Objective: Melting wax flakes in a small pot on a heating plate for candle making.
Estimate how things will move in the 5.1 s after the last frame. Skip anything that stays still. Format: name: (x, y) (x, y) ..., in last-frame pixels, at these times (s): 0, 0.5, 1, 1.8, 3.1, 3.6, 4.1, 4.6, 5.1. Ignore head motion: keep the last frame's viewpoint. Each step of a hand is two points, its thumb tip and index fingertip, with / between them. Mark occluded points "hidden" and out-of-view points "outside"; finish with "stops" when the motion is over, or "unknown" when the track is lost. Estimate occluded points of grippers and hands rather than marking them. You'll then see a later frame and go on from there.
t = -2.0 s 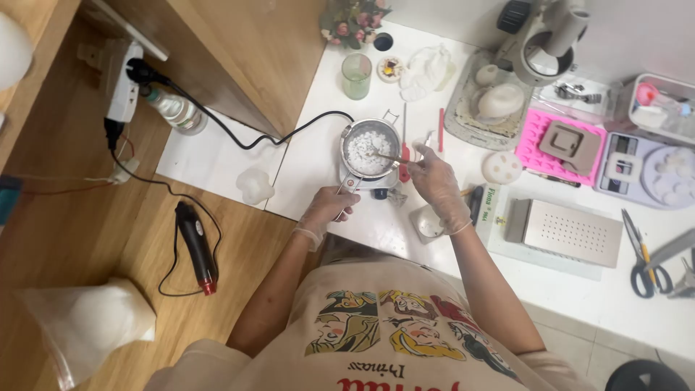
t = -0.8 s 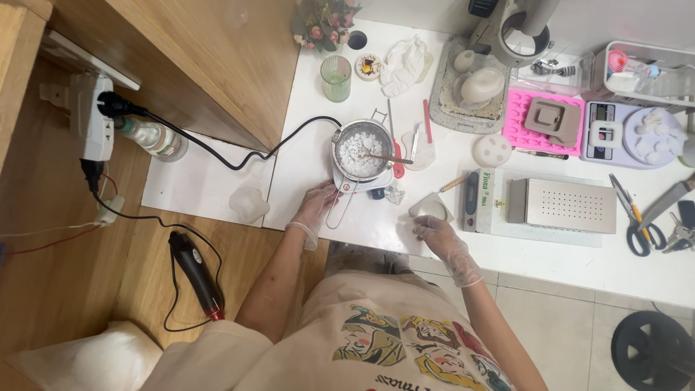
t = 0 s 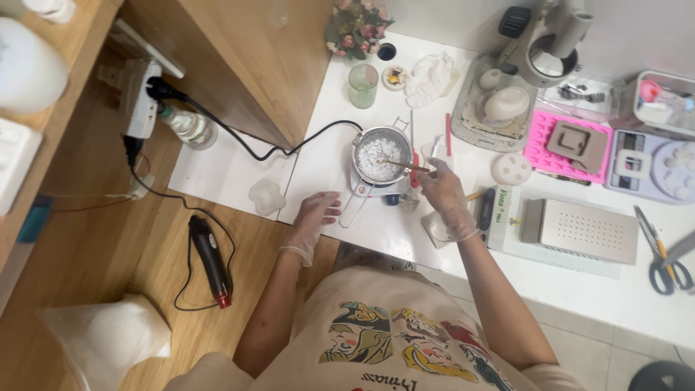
thin metal stirring spoon: (405, 165) (398, 150) (409, 148) (406, 141) (395, 165) (401, 145) (405, 159) (404, 149) (392, 168)
left hand: (334, 195)/(339, 196) (370, 218)/(351, 187) (361, 212)/(350, 186) stops
right hand: (420, 175)/(430, 160) (399, 149)/(393, 146) (419, 144)/(411, 143) (424, 141)/(416, 136) (402, 162)/(401, 162) (409, 148)/(404, 147) (419, 149)/(416, 149) (412, 149)/(410, 148) (403, 163)/(401, 162)

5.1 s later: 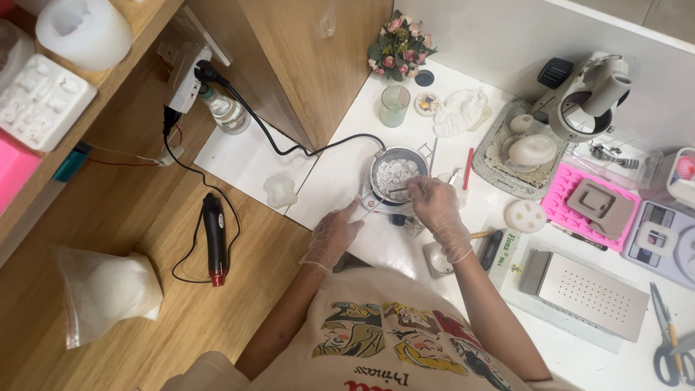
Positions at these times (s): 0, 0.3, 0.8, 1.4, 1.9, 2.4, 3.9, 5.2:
thin metal stirring spoon: (402, 189) (418, 178) (431, 184) stops
left hand: (362, 224)/(356, 198) (362, 225)/(355, 200) (363, 224)/(354, 199) (363, 228)/(345, 202) (367, 229)/(347, 205) (365, 229)/(342, 205) (363, 232)/(344, 213) (364, 233)/(344, 214)
right hand: (411, 185)/(410, 184) (419, 183)/(418, 180) (432, 185)/(451, 166) (513, 185)/(540, 149) (506, 182)/(533, 146) (532, 178)/(556, 139) (528, 183)/(543, 140) (530, 181)/(545, 138)

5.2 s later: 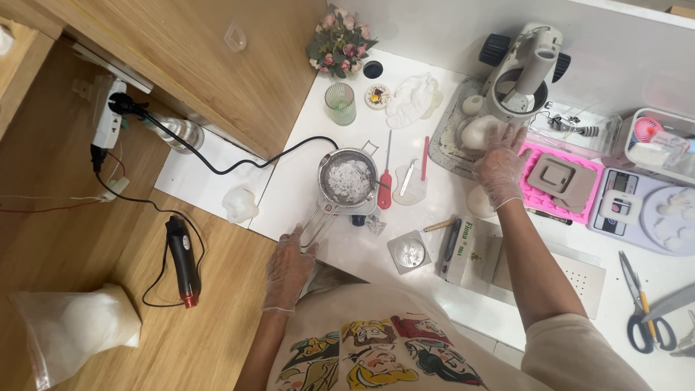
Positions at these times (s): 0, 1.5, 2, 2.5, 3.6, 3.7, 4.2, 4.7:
thin metal stirring spoon: (378, 182) (378, 182) (378, 182) (378, 182) (378, 182) (378, 182) (378, 182) (387, 195)
left hand: (316, 244)/(296, 226) (277, 217)/(266, 187) (299, 226)/(287, 197) (262, 238)/(259, 229) (299, 246)/(284, 228) (300, 245)/(284, 227) stops

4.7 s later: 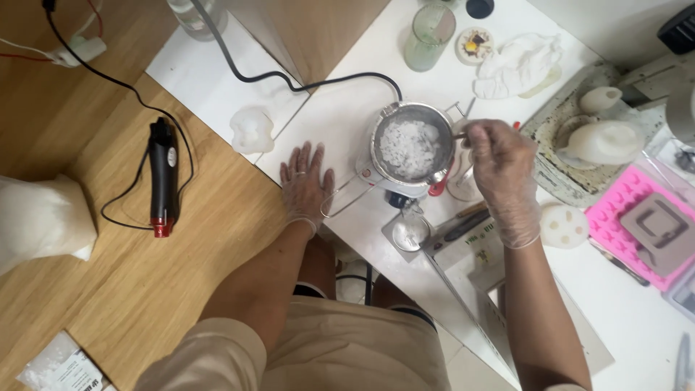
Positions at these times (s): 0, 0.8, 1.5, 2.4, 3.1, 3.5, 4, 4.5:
thin metal stirring spoon: (456, 137) (427, 146) (431, 144) (433, 141) (415, 153) (417, 148) (425, 160) (438, 161)
right hand: (466, 129)/(464, 131) (452, 133)/(441, 138) (442, 140)/(434, 143) (448, 135)/(441, 137) (432, 146)/(425, 146) (440, 140)/(430, 140) (453, 136)/(441, 142) (456, 138)/(450, 151)

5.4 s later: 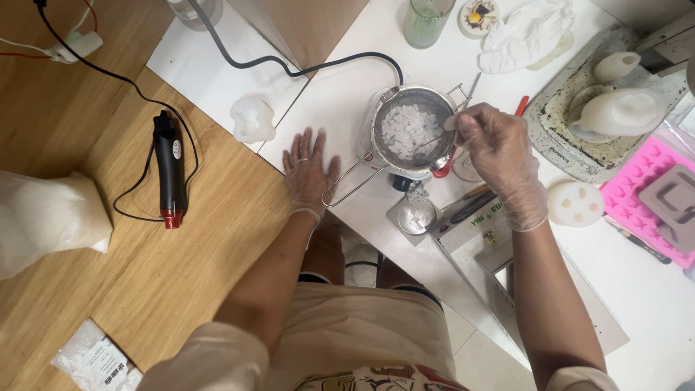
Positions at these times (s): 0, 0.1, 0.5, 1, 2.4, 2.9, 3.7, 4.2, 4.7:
small steel melting pot with wire handle: (414, 128) (414, 128) (414, 128) (414, 128) (414, 128) (414, 128) (414, 128) (421, 97) (426, 76)
thin metal stirring spoon: (437, 138) (456, 129) (438, 133) (471, 102) (466, 109) (471, 110) (441, 110) (469, 86) (430, 100)
left hand: (337, 158)/(320, 130) (350, 171)/(323, 135) (395, 176)/(354, 121) (405, 150)/(365, 97) (359, 152)/(333, 118) (359, 152)/(334, 118) (348, 148)/(332, 127) (361, 156)/(391, 174) (322, 96)/(348, 118)
right hand: (459, 119)/(452, 128) (469, 110)/(461, 121) (471, 107)/(458, 120) (511, 92)/(498, 103) (497, 99)/(484, 105) (487, 102)/(474, 101) (470, 105)/(460, 104) (485, 89)/(480, 80) (456, 98)/(445, 95)

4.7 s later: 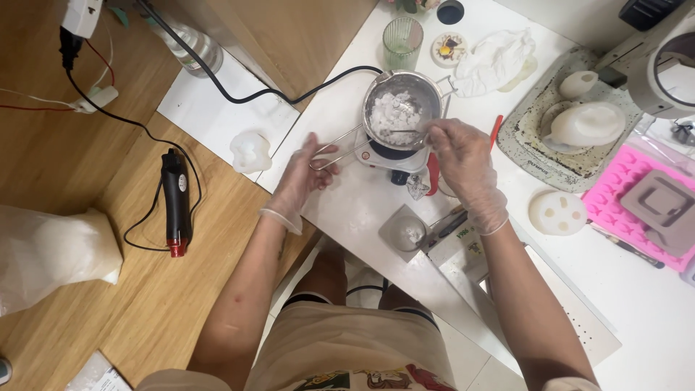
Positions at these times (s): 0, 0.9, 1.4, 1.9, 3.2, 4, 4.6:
small steel melting pot with wire handle: (402, 111) (412, 131) stops
thin metal stirring spoon: (408, 131) (433, 125) (443, 134) (443, 140) (429, 148) (423, 142) (423, 143)
left hand: (314, 134)/(339, 151) (313, 181)/(319, 192) (337, 194)/(324, 188) stops
right hand: (431, 128)/(422, 127) (450, 128)/(442, 118) (451, 137)/(445, 133) (453, 140)/(446, 136) (444, 146)/(444, 148) stops

